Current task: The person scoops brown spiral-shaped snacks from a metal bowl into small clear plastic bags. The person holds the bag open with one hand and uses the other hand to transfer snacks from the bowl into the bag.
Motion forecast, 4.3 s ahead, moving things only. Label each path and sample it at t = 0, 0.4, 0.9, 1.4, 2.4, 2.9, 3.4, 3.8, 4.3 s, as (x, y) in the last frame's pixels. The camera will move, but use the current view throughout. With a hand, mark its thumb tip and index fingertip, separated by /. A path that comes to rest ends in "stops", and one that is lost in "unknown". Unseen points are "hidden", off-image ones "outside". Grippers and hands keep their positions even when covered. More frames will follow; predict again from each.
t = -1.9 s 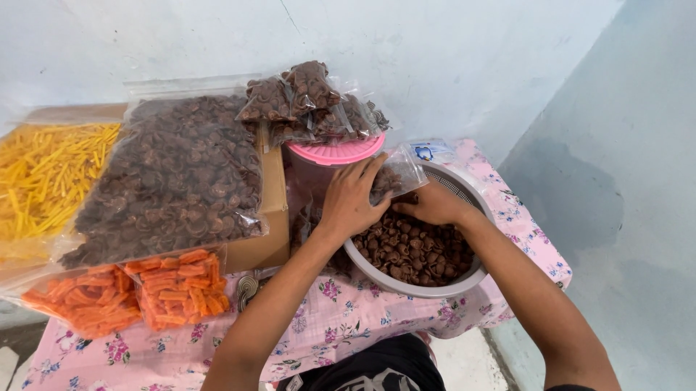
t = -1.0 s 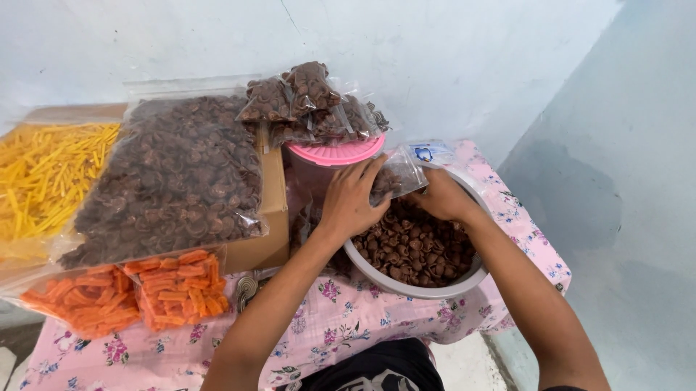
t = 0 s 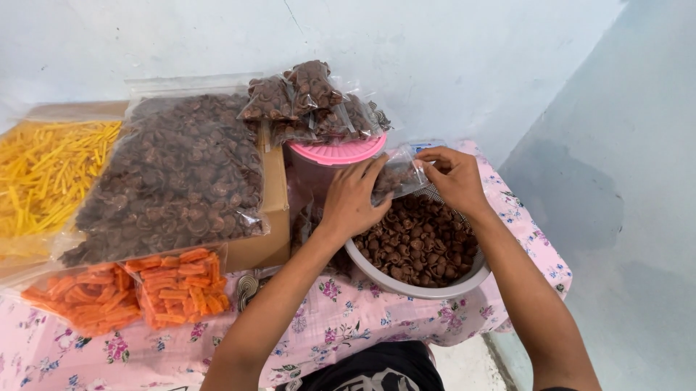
handful of brown spiral snacks: hidden hidden hidden hidden hidden (412, 200) (432, 152) (429, 151) (425, 151)
right hand: (421, 164)/(415, 154) (421, 165)/(413, 156) (430, 146)/(427, 150) (429, 148)/(427, 134) (389, 229)/(394, 213) (400, 212)/(397, 203) (424, 155)/(426, 145) stops

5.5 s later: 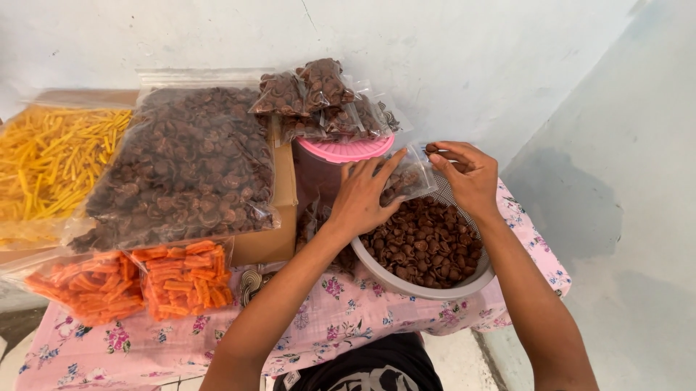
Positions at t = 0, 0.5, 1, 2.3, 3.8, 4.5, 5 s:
right hand: (430, 156)/(436, 144) (438, 151)/(435, 140) (437, 153)/(430, 143) (449, 160)/(435, 150) (436, 160)/(412, 165) (454, 128)/(434, 152) (413, 247)/(416, 219)

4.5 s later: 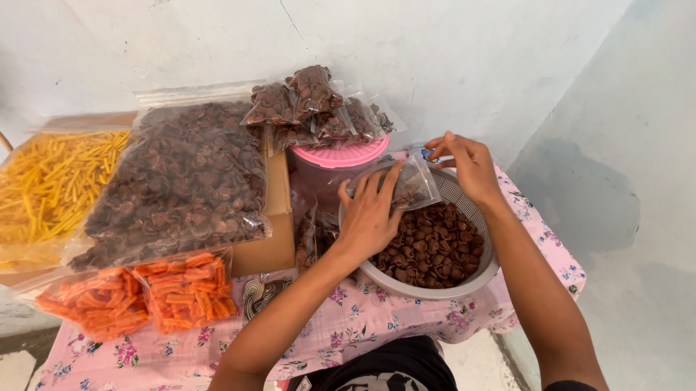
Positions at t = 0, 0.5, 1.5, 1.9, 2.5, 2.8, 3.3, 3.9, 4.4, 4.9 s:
small clear plastic zip bag: (407, 186) (409, 190) (404, 193) (408, 191) (406, 196) stops
handful of brown spiral snacks: hidden hidden (444, 217) (445, 189) (448, 184) (451, 189) (443, 188) hidden hidden hidden
left hand: (397, 210)/(400, 163) (403, 211)/(402, 166) (391, 213)/(407, 172) (401, 212)/(404, 164) (396, 213)/(410, 172) (399, 218)/(411, 172) (402, 217)/(410, 170) (400, 219)/(412, 170) (399, 219)/(412, 170) (403, 223)/(414, 174)
right hand: (449, 131)/(432, 157) (415, 254)/(418, 224) (439, 215)/(430, 208) (460, 188)/(444, 181) (436, 189)/(435, 178) (432, 194)/(441, 184) (433, 192)/(432, 180) (431, 199)/(416, 184) (432, 195)/(415, 187) (432, 200)/(407, 194)

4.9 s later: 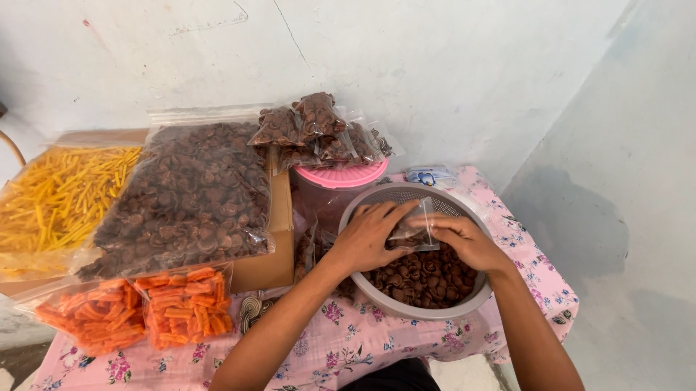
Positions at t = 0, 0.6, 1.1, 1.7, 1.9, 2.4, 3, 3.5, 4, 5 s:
small clear plastic zip bag: (408, 227) (406, 228) (401, 214) (405, 222) (405, 221) (406, 218) (406, 222) stops
handful of brown spiral snacks: hidden hidden hidden hidden hidden (448, 212) (441, 210) (438, 209) (442, 214) (440, 223)
left hand: (405, 250)/(416, 202) (406, 249)/(416, 200) (395, 234)/(405, 190) (416, 247)/(415, 193) (417, 246)/(416, 194) (414, 244)/(412, 193) (415, 246)/(415, 195) (417, 246)/(416, 195) stops
right hand: (433, 228)/(408, 221) (438, 217)/(414, 219) (410, 266)/(408, 249) (410, 272)/(407, 252) (414, 261)/(409, 249) (436, 220)/(434, 204) (441, 213)/(442, 200) (440, 211)/(440, 200) (437, 217)/(442, 204) (429, 227)/(429, 217)

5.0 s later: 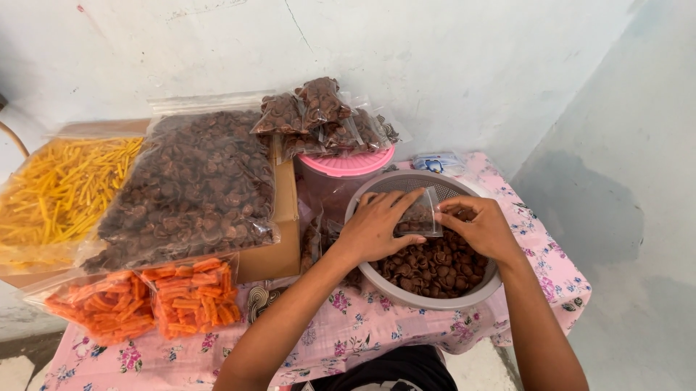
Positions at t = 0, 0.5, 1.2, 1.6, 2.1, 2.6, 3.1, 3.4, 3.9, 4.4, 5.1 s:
left hand: (423, 239)/(422, 189) (425, 243)/(425, 193) (426, 248)/(427, 193) (427, 250)/(429, 195) (427, 255)/(433, 199) (428, 254)/(430, 195) (423, 259)/(430, 193) (405, 238)/(427, 181) (418, 243)/(428, 189) (427, 245)/(430, 188) (425, 246)/(427, 189)
right hand: (436, 216)/(436, 206) (439, 214)/(434, 199) (436, 224)/(417, 210) (444, 225)/(425, 213) (441, 227)/(422, 220) (453, 213)/(421, 216) (437, 234)/(422, 228) (443, 219)/(430, 214) (439, 227)/(428, 221) (431, 233)/(424, 220) (435, 234)/(421, 226)

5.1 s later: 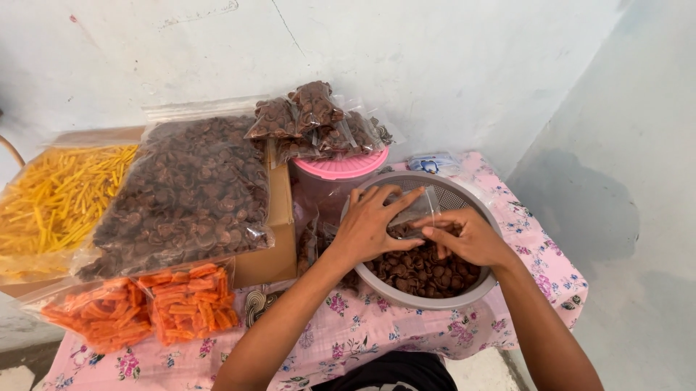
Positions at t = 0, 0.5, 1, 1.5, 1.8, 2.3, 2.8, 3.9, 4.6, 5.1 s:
small clear plastic zip bag: (411, 213) (412, 210) (407, 198) (387, 189) (377, 181) (400, 198) (404, 201) stops
left hand: (420, 245)/(421, 189) (413, 242)/(419, 183) (419, 224)/(404, 160) (404, 206)/(384, 163) (392, 198)/(380, 156) (409, 222)/(411, 175) (420, 226)/(416, 173) (419, 244)/(423, 179) (418, 238)/(424, 179) (414, 237)/(418, 177)
right hand: (430, 233)/(416, 225) (428, 226)/(424, 212) (419, 247)/(415, 229) (420, 246)/(412, 229) (427, 248)/(410, 232) (420, 247)/(412, 237) (416, 257)/(412, 247) (420, 257)/(412, 241) (421, 273)/(411, 250) (416, 266)/(407, 250)

